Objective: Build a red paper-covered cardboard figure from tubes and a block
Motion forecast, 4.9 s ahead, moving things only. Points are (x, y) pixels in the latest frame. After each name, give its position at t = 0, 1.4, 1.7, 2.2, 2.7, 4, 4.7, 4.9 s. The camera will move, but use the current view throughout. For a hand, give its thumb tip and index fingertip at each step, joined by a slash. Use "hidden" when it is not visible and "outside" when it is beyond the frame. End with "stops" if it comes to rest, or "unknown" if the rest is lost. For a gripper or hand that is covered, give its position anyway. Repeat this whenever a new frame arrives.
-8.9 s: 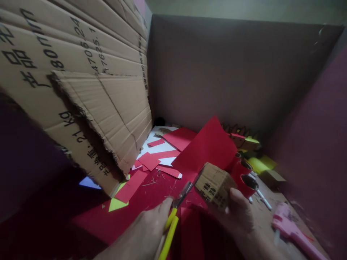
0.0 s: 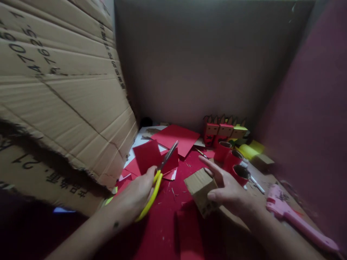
small cardboard block: (202, 191) (212, 192) (210, 190) (202, 184) (204, 182) (201, 184) (204, 183) (201, 180)
scissors with yellow and red handles: (159, 172) hidden (162, 189) stops
red paper sheet: (153, 157) (166, 165) stops
right hand: (211, 198)/(200, 158) (218, 209)/(214, 173) (216, 208)/(211, 172) (211, 203)/(207, 162) (203, 198)/(208, 166) (203, 201)/(203, 172) (206, 196)/(205, 174) (213, 195)/(207, 166)

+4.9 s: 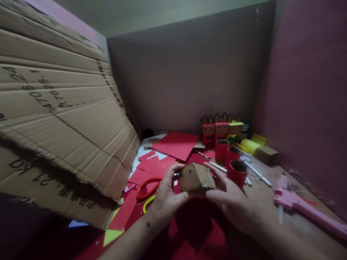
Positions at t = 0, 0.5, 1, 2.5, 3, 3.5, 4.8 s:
small cardboard block: (196, 180) (198, 185) (197, 185) (204, 185) (205, 184) (206, 184) (208, 191)
scissors with yellow and red handles: (152, 191) (152, 191) (152, 191) (152, 191) (162, 187) (158, 198) (159, 212)
left hand: (196, 193)/(187, 168) (192, 199)/(194, 173) (182, 173)/(185, 165) (163, 195)/(164, 182) (148, 198)/(154, 187) (159, 210)/(166, 195) (160, 227)/(166, 206)
right hand: (207, 192)/(202, 165) (205, 194)/(202, 166) (207, 200)/(200, 168) (206, 200)/(203, 170) (212, 201)/(207, 165) (216, 200)/(207, 165) (219, 210)/(203, 167)

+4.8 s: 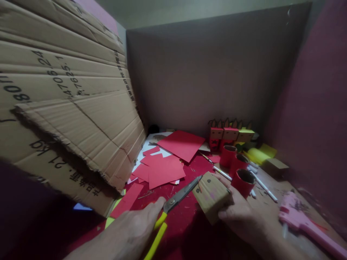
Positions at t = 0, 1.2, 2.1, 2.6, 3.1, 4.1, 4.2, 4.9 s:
small cardboard block: (212, 196) (211, 199) (202, 206) (204, 205) (212, 195) (211, 200) (211, 200) (206, 202)
scissors with yellow and red handles: (164, 212) hidden (171, 181) (166, 180) (160, 201) (176, 209) (175, 210) (167, 205)
right hand: (222, 218)/(209, 172) (220, 223)/(208, 178) (198, 233)/(202, 181) (201, 231)/(200, 191) (223, 208)/(210, 173) (224, 216)/(208, 179) (224, 217)/(209, 181) (216, 224)/(207, 182)

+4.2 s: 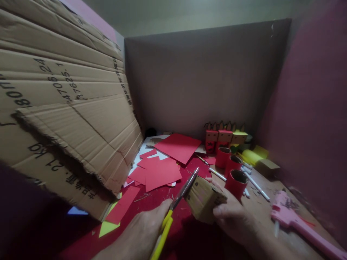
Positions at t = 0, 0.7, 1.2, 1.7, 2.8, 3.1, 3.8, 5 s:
small cardboard block: (205, 200) (200, 201) (198, 202) (199, 205) (194, 210) (195, 209) (197, 211) (210, 191)
scissors with yellow and red handles: (171, 210) (162, 204) (160, 210) (160, 190) (176, 183) (176, 181) (177, 183) hidden
left hand: (166, 223)/(178, 210) (169, 214)/(175, 208) (159, 217)/(171, 204) (171, 200)/(167, 203) (185, 197)/(183, 184) (185, 198)/(182, 183) (190, 206)/(184, 182) unknown
right hand: (217, 216)/(203, 181) (209, 222)/(202, 183) (209, 226)/(200, 182) (198, 231)/(196, 185) (198, 231)/(199, 176) (201, 202)/(196, 181) (205, 194)/(198, 189) (211, 189)/(202, 175)

